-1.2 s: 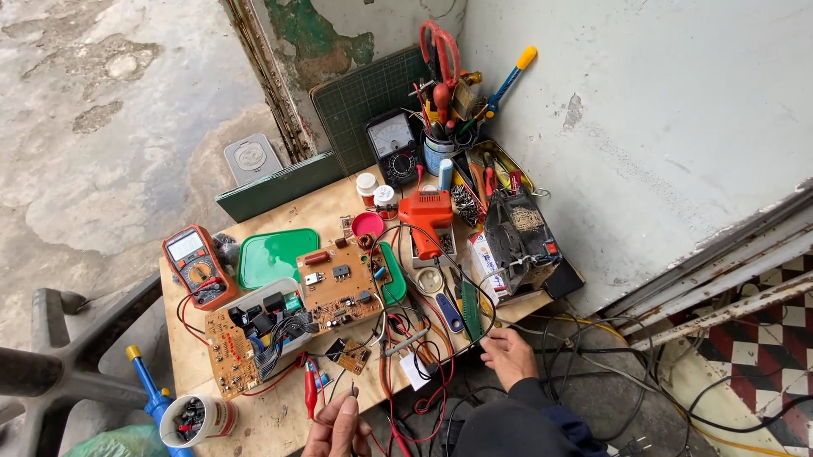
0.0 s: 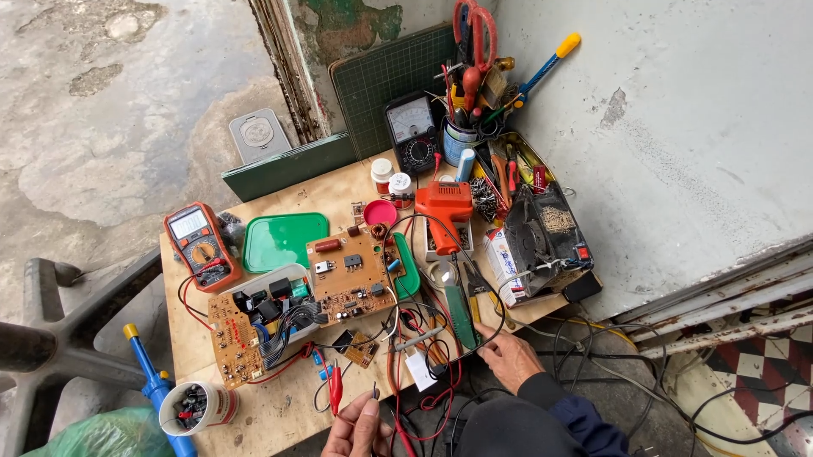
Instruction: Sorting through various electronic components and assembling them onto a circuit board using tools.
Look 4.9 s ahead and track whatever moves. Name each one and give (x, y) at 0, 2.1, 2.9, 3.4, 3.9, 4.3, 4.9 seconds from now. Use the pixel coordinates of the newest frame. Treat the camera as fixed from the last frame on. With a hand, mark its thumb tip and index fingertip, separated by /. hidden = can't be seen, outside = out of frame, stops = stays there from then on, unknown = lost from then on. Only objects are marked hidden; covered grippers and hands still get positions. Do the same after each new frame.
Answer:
yellow-handled wire stripper: (480, 294) (574, 346) (353, 364) (343, 374) (348, 367) (344, 370) (340, 375)
wires with red alligator clip: (335, 391) hidden (241, 394) (247, 401) (242, 405) (240, 417) (240, 417)
right hand: (483, 350)/(476, 322) (586, 337)/(541, 310) (350, 389)/(337, 344) (349, 395)/(323, 353) (347, 389)/(331, 347) (347, 391)/(328, 352) (334, 400)/(327, 357)

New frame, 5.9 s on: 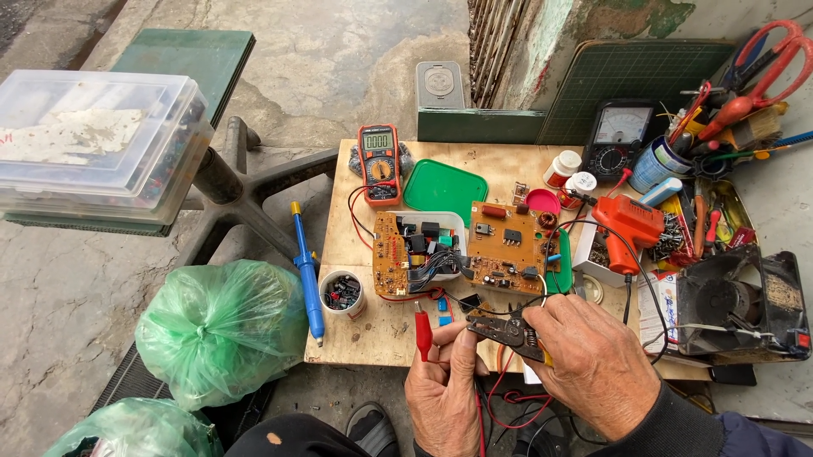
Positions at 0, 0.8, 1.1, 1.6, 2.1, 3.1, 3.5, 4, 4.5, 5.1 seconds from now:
yellow-handled wire stripper: (517, 335) (516, 335) (515, 333) (583, 278) (548, 301) (540, 308) (538, 307) (554, 292) (545, 301) (542, 304)
wires with red alligator clip: (423, 334) (419, 334) (420, 323) (436, 320) (445, 322) (469, 321) (470, 324) (464, 329) (470, 322) (467, 320)
left hand: (466, 334)/(470, 323) (466, 333)/(474, 327) (472, 333)/(471, 327) (485, 339)/(494, 333) (486, 341)/(499, 338) (499, 341)/(521, 354) (508, 347)/(514, 353) (505, 346)/(511, 352) (501, 342)/(515, 357) (495, 341)/(511, 348)
right hand: (518, 346)/(531, 324) (537, 334)/(539, 328) (532, 334)/(539, 330) (555, 291)/(568, 299) (525, 321)/(524, 332) (516, 331)/(511, 337) (516, 330)/(515, 341) (530, 314)/(528, 326) (522, 327)/(515, 337) (519, 327)/(514, 332)

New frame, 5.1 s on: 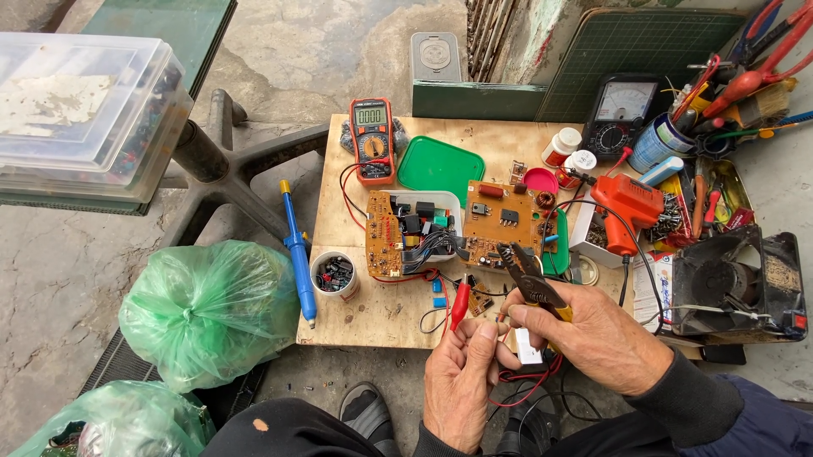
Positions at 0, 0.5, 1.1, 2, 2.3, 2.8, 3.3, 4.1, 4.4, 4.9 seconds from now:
yellow-handled wire stripper: (537, 287) (516, 317) (509, 319) (510, 316) (507, 318) (508, 319) (506, 314) (507, 312) (505, 317) (505, 318)
wires with red alligator clip: (460, 303) (432, 301) (435, 303) (450, 299) (449, 299) (452, 299) (449, 295) (419, 293) stops
left hand: (489, 324)/(505, 332) (466, 317)/(475, 318) (467, 322)/(469, 316) (486, 321)/(492, 319) (483, 321)/(488, 321) (485, 320)/(488, 322) (483, 317)/(487, 320) (459, 310)/(463, 306) (459, 314)/(465, 312) (456, 316)/(463, 311)
right hand: (514, 310)/(508, 315) (503, 336)/(518, 310) (499, 339)/(517, 309) (499, 333)/(517, 352) (501, 337)/(499, 339) (504, 340)/(490, 312) (502, 337)/(507, 315) (503, 334)/(507, 289) (498, 341)/(504, 291) (496, 342)/(503, 294)

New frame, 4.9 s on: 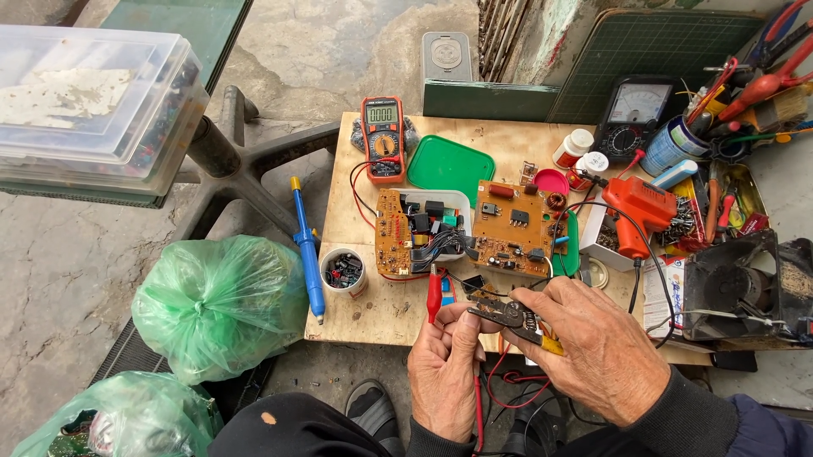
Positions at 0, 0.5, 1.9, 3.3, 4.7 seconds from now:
yellow-handled wire stripper: (517, 317) (517, 318) (516, 320) (551, 328) (563, 313)
wires with red alligator clip: (433, 296) (432, 294) (430, 297) (467, 289) (496, 308)
left hand: (468, 314)/(475, 310) (468, 314)/(474, 310) (467, 314)/(471, 313) (493, 320)/(507, 316) (515, 338)/(545, 357)
right hand: (508, 341)/(516, 294) (509, 341)/(519, 299) (526, 337)/(530, 304) (525, 335)/(527, 328) (538, 333)/(543, 331)

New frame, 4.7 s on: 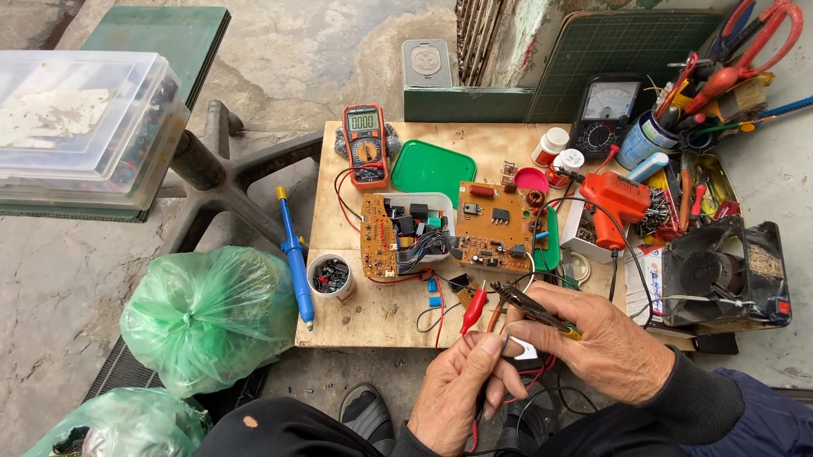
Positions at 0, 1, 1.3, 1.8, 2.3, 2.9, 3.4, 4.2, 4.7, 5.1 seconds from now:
yellow-handled wire stripper: (536, 310) (528, 294) (529, 294) (528, 304) (527, 300) (530, 290) (533, 296) (542, 304) (544, 304) (526, 300)
left hand: (493, 336)/(523, 353) (499, 336)/(499, 334) (491, 331)/(501, 338) (491, 335)/(509, 349) (498, 338)/(511, 344) (500, 335)/(501, 339) (491, 333)/(506, 344) (495, 343)/(514, 361) (495, 339)/(515, 361) (501, 342)/(504, 342)
right hand: (513, 330)/(519, 328) (507, 315)/(512, 332) (510, 317)/(500, 318) (505, 326)/(499, 326) (508, 318)/(528, 328) (507, 308)/(511, 325) (510, 320)/(496, 320) (515, 333)/(499, 327) (516, 330)/(508, 333) (507, 322)/(504, 326)

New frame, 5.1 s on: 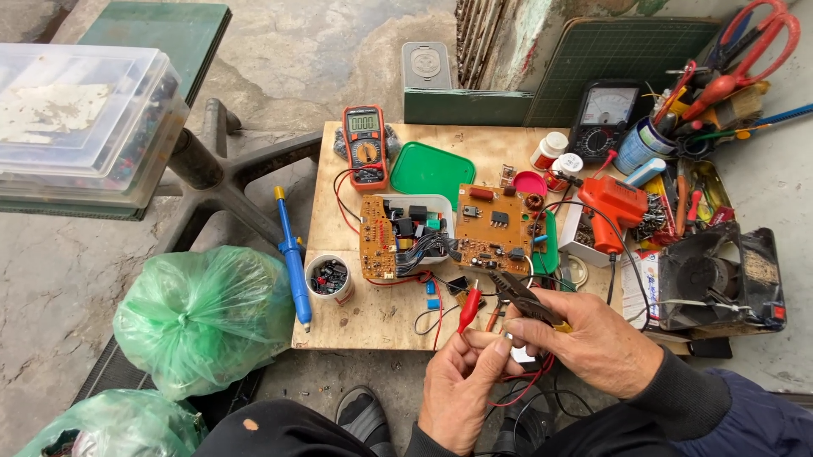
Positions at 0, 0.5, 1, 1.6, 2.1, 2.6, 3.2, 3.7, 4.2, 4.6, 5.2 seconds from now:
yellow-handled wire stripper: (527, 303) (544, 285) (652, 408) (602, 315) stops
wires with red alligator clip: (470, 308) (506, 343) (436, 310) (401, 314) (430, 305) (469, 274) (420, 296) (410, 307) (415, 306) stops
green-handled knife: hidden hidden (582, 312) (582, 312) (561, 292) (633, 342) (522, 368) (477, 376) (489, 376) (493, 374) (496, 374)
left hand: (504, 344)/(507, 344) (515, 341)/(511, 345) (470, 335)/(477, 326) (422, 336)/(435, 341) (450, 332)/(463, 331) (494, 302)/(499, 301) (458, 326)/(460, 327) (447, 338)/(450, 338) (452, 339)/(454, 341) (452, 339)/(455, 344) (453, 342)/(456, 354)
right hand: (510, 325)/(506, 329) (538, 307)/(535, 317) (686, 414)/(648, 388) (605, 363)/(621, 344) (554, 316)/(568, 288) (609, 341)/(623, 307) (525, 354)/(498, 328) (484, 364)/(463, 334) (491, 365)/(469, 335) (496, 362)/(470, 335) (498, 363)/(469, 339)

